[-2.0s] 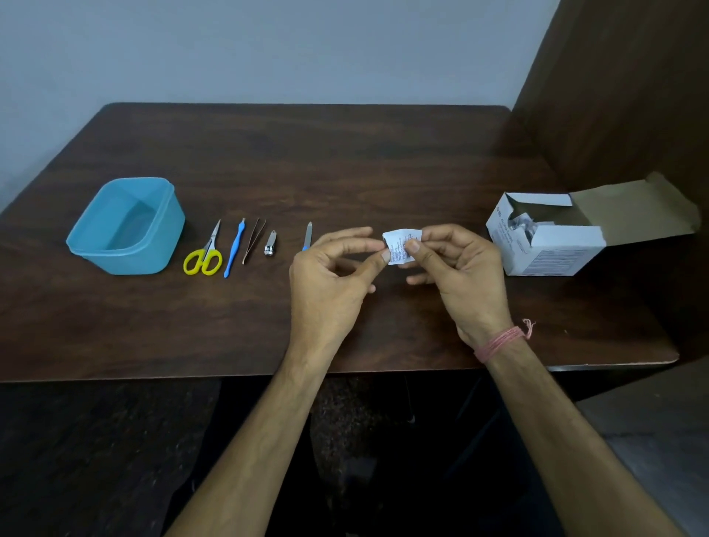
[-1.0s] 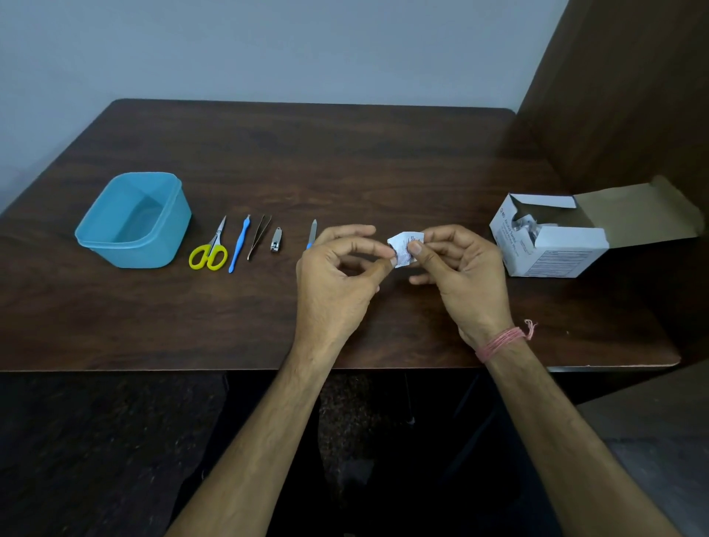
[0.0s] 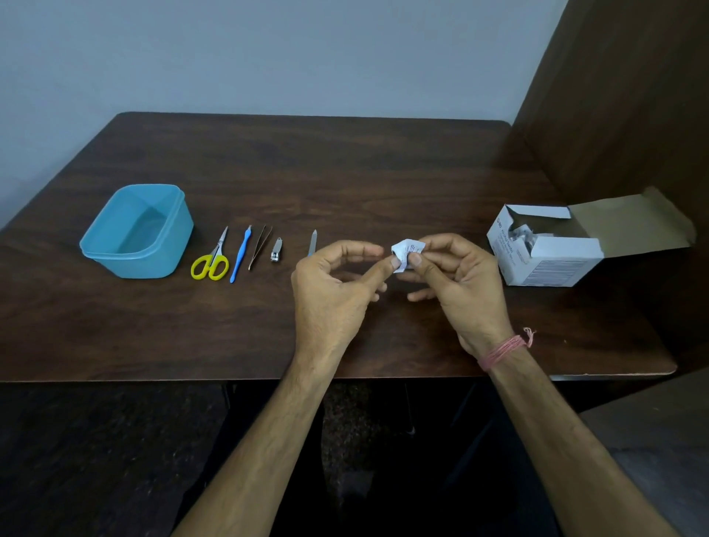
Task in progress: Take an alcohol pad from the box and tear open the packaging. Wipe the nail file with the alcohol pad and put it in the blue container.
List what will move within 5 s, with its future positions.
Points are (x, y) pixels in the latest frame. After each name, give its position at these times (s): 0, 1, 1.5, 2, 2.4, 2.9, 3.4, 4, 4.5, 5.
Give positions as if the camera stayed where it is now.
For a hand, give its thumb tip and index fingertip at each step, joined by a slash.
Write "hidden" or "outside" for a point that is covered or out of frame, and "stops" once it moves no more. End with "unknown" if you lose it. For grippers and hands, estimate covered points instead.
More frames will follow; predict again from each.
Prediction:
white printed alcohol pad packet: (405, 254) (399, 258) (398, 260) (394, 260) (390, 263) (417, 243) (424, 240) (417, 236) stops
small white alcohol pad: hidden hidden hidden hidden hidden (379, 257) (378, 255) (372, 254) (403, 246) (400, 254)
left hand: (393, 259)/(378, 253) (384, 259)/(384, 250) (385, 263)/(376, 234) (381, 263)/(369, 236) (385, 261)/(361, 241) (369, 257)/(352, 241) (368, 254)/(372, 246) (377, 262)/(371, 245) (375, 255)/(355, 244) (326, 247)/(305, 258)
right hand: (412, 258)/(415, 250) (406, 261)/(404, 256) (400, 267)/(401, 258) (401, 263)/(404, 260) (401, 264)/(408, 266) (425, 245)/(431, 250) (432, 240)/(446, 230) (426, 227)/(425, 233) (404, 248)/(404, 246) (412, 254)/(393, 249)

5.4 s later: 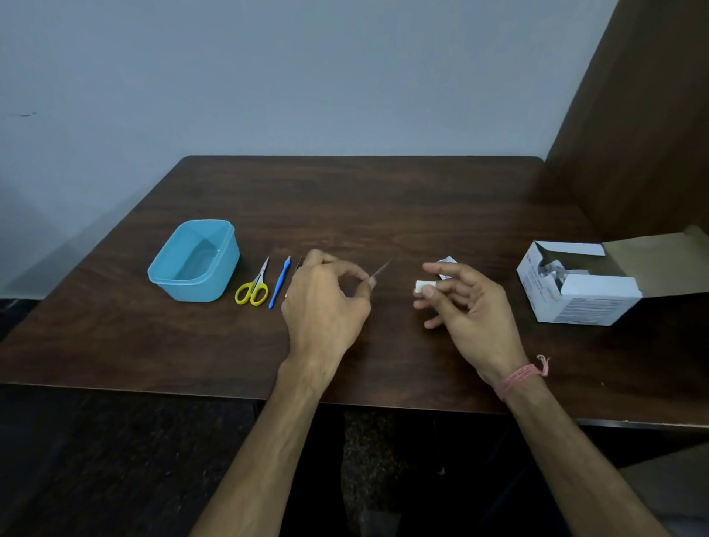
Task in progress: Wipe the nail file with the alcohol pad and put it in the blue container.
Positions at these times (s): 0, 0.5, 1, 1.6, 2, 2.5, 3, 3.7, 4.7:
small white alcohol pad: (424, 287) (451, 266) (417, 286) (418, 283) (420, 284) (421, 285) (440, 274) (416, 285) (414, 289)
nail file with blue handle: (374, 275) (401, 286) (407, 300) (404, 292) (402, 292) (397, 295) stops
left hand: (370, 278)/(365, 281) (397, 294)/(410, 286) (401, 298)/(417, 294) (393, 294)/(414, 297) (385, 288)/(413, 297) (378, 294)/(407, 300) stops
right hand: (426, 289)/(425, 271) (455, 272)/(450, 262) (435, 286)/(424, 277) (432, 289)/(420, 279) (432, 288)/(424, 281) (435, 290)/(430, 283) (451, 283)/(445, 270) (434, 290)/(427, 285) (432, 293)/(425, 289)

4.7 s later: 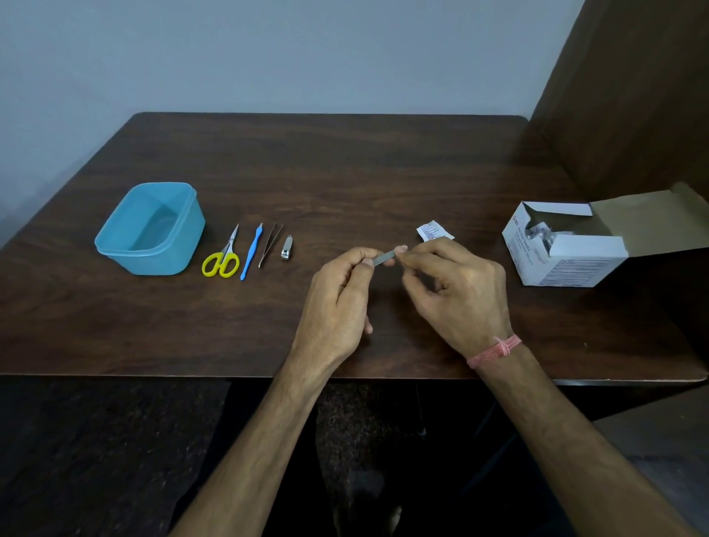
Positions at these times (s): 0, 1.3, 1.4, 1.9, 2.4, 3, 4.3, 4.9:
left hand: (359, 257)/(389, 260) (373, 260)/(397, 252) (374, 259)/(397, 250) (373, 260)/(394, 249) (373, 260)/(394, 251) (374, 259)/(397, 248) (366, 273)/(400, 243) (367, 271)/(392, 249)

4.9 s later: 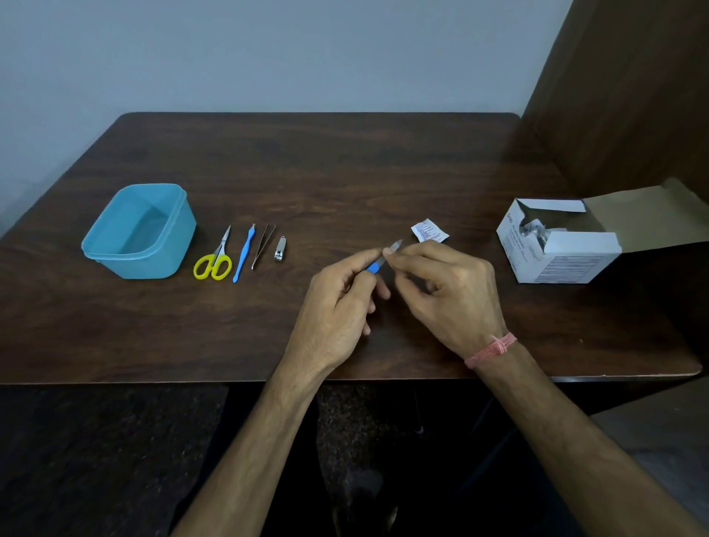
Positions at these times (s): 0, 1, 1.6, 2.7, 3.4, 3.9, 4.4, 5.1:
small white alcohol pad: (385, 255) (386, 251) (400, 245) (389, 249) (419, 229) (383, 252) (385, 260) (402, 248)
right hand: (407, 265)/(394, 254) (410, 257)/(397, 247) (414, 250)/(409, 242) (415, 254)/(395, 241) (431, 237)/(424, 222) (399, 261)/(389, 248) (405, 258)/(393, 254) (418, 249)/(410, 247)

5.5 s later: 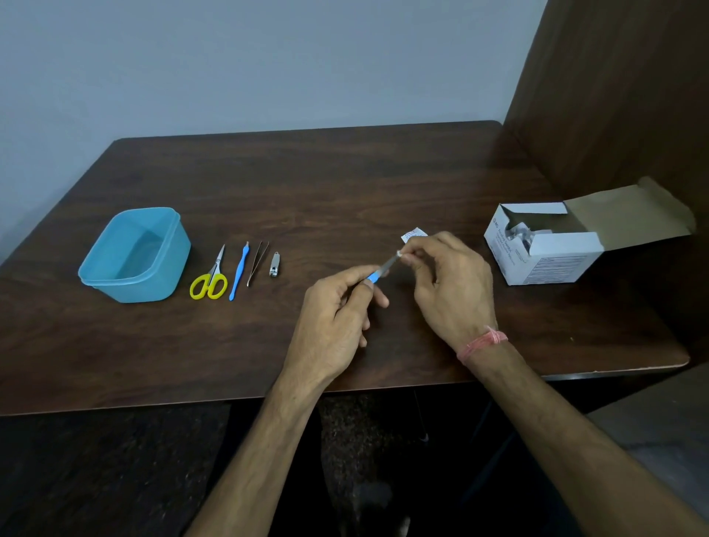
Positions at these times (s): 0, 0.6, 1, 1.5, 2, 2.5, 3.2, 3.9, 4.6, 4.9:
small white alcohol pad: (400, 254) (397, 244) (386, 255) (375, 266) (393, 250) (398, 247) (401, 242) (390, 249) (386, 252) (394, 248)
nail file with blue handle: (379, 272) (372, 265) (374, 268) (371, 271) (375, 269) (373, 264) (370, 265) (367, 264) stops
left hand: (361, 283)/(382, 270) (355, 280)/(374, 259) (358, 280)/(379, 264) (356, 281)/(381, 267) (359, 281)/(381, 265) (358, 278)/(379, 256) (355, 272)/(371, 255) (355, 274)/(368, 258) (348, 273)/(364, 259) (348, 272)/(363, 260)
right hand: (416, 257)/(405, 252) (410, 250)/(405, 248) (401, 260)/(395, 257) (391, 270)/(387, 266) (403, 258)/(399, 253) (408, 254)/(404, 250) (413, 249)/(408, 245) (405, 255)/(401, 245) (402, 260)/(399, 254) (405, 256)/(403, 257)

